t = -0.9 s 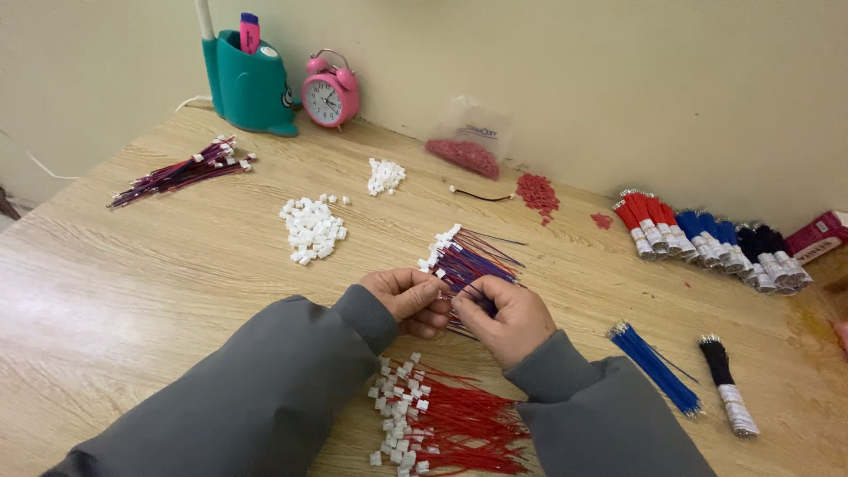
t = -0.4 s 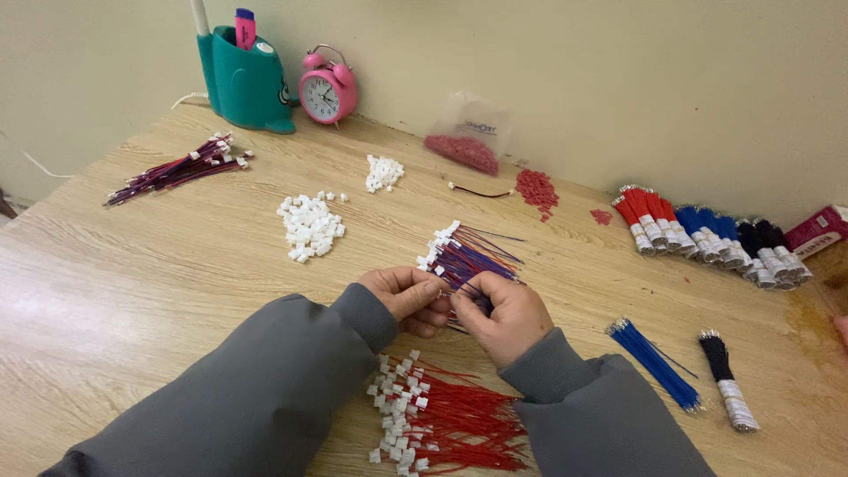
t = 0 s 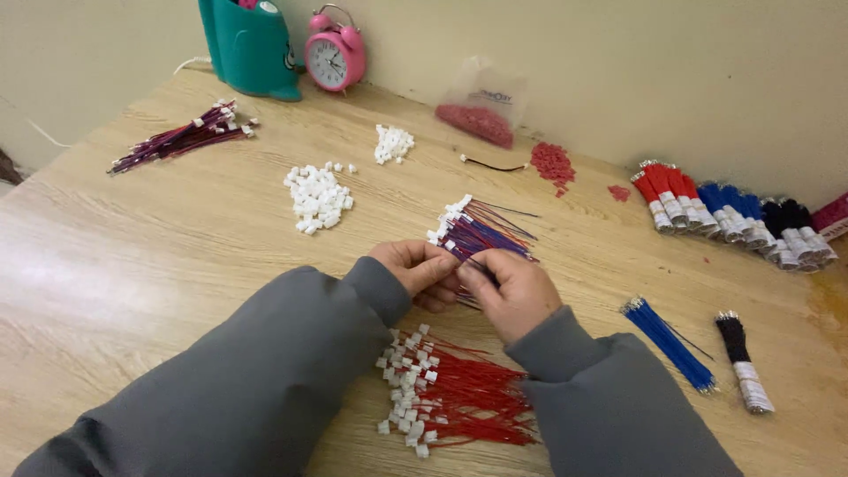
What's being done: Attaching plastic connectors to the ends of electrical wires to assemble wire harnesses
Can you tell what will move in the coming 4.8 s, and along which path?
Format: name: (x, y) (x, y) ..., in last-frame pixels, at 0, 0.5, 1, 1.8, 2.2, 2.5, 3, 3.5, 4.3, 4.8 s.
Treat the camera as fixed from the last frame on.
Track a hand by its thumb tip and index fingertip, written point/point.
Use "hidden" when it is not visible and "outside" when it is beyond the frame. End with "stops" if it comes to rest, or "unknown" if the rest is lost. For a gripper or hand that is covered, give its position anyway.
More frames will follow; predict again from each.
small bunch of blue wires: (481, 270) (451, 317) (481, 293) (484, 279) (489, 271) (489, 271) (490, 272) (488, 274) hidden hidden
red wire with white connector: hidden hidden (456, 288) (457, 273) (449, 265) (449, 265) (449, 265) (449, 267) (443, 261) (440, 261)
left hand: (453, 263)/(455, 265) (440, 252)/(438, 240) (455, 283)/(461, 268) (455, 275)/(456, 268) (442, 264)/(447, 259) (444, 262)/(451, 258) (444, 262)/(450, 259) (445, 264)/(451, 261) (438, 256)/(439, 243) (437, 245)/(443, 252)
right hand: (466, 271)/(465, 271) (450, 340)/(457, 331) (470, 301)/(474, 297) (469, 279)/(468, 285) (472, 273)/(473, 270) (472, 273)/(472, 271) (475, 274)/(474, 274) (472, 277)/(473, 280) (457, 314)/(451, 314) (474, 315)/(479, 304)

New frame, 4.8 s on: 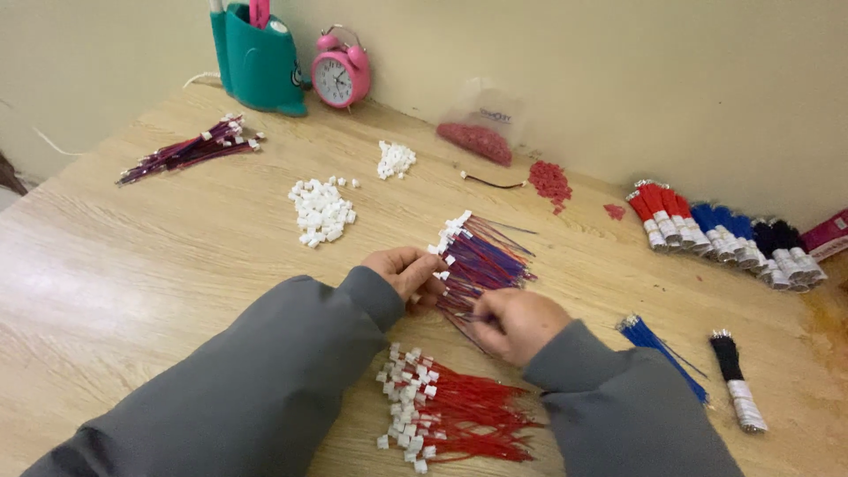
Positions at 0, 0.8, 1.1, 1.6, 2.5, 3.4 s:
left hand: (438, 260)/(444, 267) (442, 277)/(449, 273) stops
right hand: (474, 330)/(479, 319) (471, 285)/(469, 288) (471, 290)/(468, 293) (469, 290)/(471, 292) (466, 291)/(464, 296) (462, 289)/(458, 291)

